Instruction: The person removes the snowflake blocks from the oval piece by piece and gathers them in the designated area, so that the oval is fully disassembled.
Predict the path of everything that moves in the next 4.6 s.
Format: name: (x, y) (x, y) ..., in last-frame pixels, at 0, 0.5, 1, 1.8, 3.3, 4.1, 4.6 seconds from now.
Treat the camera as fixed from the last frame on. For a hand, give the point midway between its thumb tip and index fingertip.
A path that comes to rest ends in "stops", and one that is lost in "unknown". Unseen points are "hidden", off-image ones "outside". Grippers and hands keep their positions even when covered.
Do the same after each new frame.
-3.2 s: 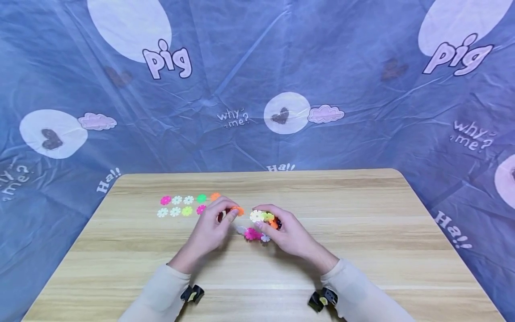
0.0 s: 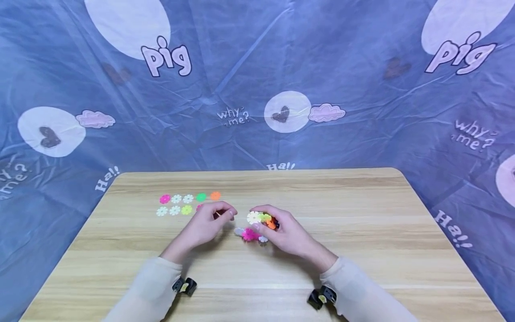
white snowflake block: (253, 217) (253, 220) (249, 218) (248, 215) (245, 214) (241, 213) (234, 205)
yellow snowflake block: (266, 217) (264, 219) (259, 217) (256, 214) stops
left hand: (238, 216) (250, 224) (249, 223) (254, 218) (254, 216) (251, 217) (235, 207)

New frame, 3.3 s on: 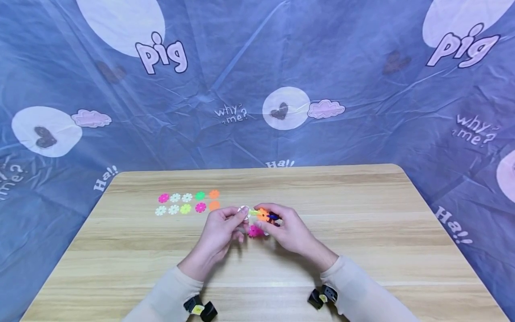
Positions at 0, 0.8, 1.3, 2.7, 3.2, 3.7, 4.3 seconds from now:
white snowflake block: (244, 213) (240, 212) (233, 203) (225, 194) stops
left hand: (253, 215) (250, 215) (234, 206) (225, 196) (225, 196) (228, 193) (236, 201)

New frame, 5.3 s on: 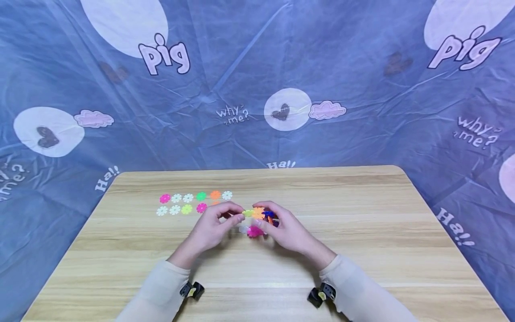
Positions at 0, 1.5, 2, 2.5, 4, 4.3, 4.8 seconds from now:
yellow snowflake block: (248, 213) (244, 212) (241, 209) (234, 204) (229, 203) stops
left hand: (248, 217) (252, 214) (250, 211) (237, 202) (229, 205) (228, 206) (233, 207)

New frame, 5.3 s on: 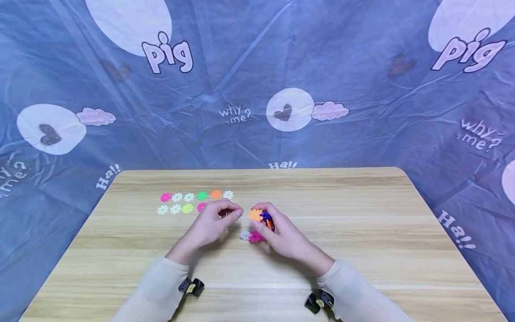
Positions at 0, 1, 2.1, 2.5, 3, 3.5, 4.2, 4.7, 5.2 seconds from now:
orange snowflake block: (256, 215) (245, 217) (244, 216) (240, 215) (227, 216) (208, 214) (186, 216) (178, 221) (177, 222)
blue snowflake block: (266, 216) (256, 216) (252, 218) stops
left hand: (245, 215) (242, 222) (249, 219) (247, 219) (228, 218) (207, 217) (183, 218) (175, 223) (178, 221)

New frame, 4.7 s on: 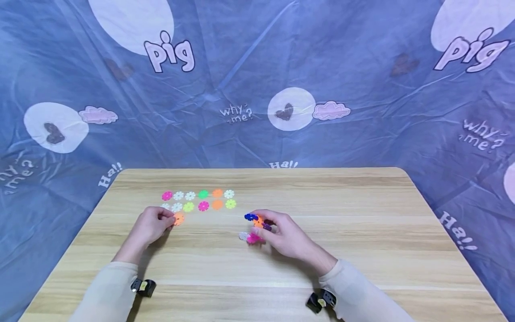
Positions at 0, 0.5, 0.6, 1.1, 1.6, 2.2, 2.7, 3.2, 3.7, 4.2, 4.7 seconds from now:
blue snowflake block: (251, 217) (252, 216) (252, 217) (249, 216) (247, 219) (245, 220) (243, 219) (240, 221) (234, 220) (212, 214) (199, 214)
left hand: (176, 221) (179, 219) (185, 218) (222, 222) (245, 223) (254, 224) (252, 226) (250, 228) (239, 223) (212, 216) (199, 215)

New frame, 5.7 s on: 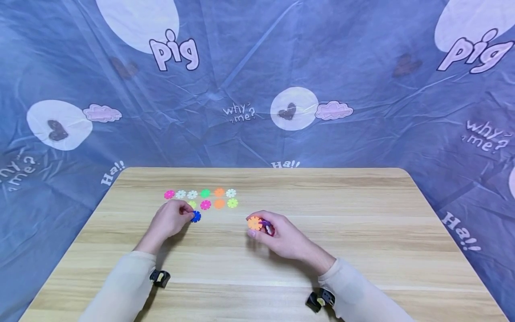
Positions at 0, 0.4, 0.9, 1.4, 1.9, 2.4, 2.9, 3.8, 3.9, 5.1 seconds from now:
orange snowflake block: (255, 223) (254, 223) (254, 223) (254, 223) (252, 225) (249, 225) (243, 223) (244, 223) (243, 223) (228, 217)
left hand: (196, 216) (195, 217) (205, 217) (226, 223) (245, 226) (249, 228) (241, 226) (249, 224) (248, 226) (229, 219)

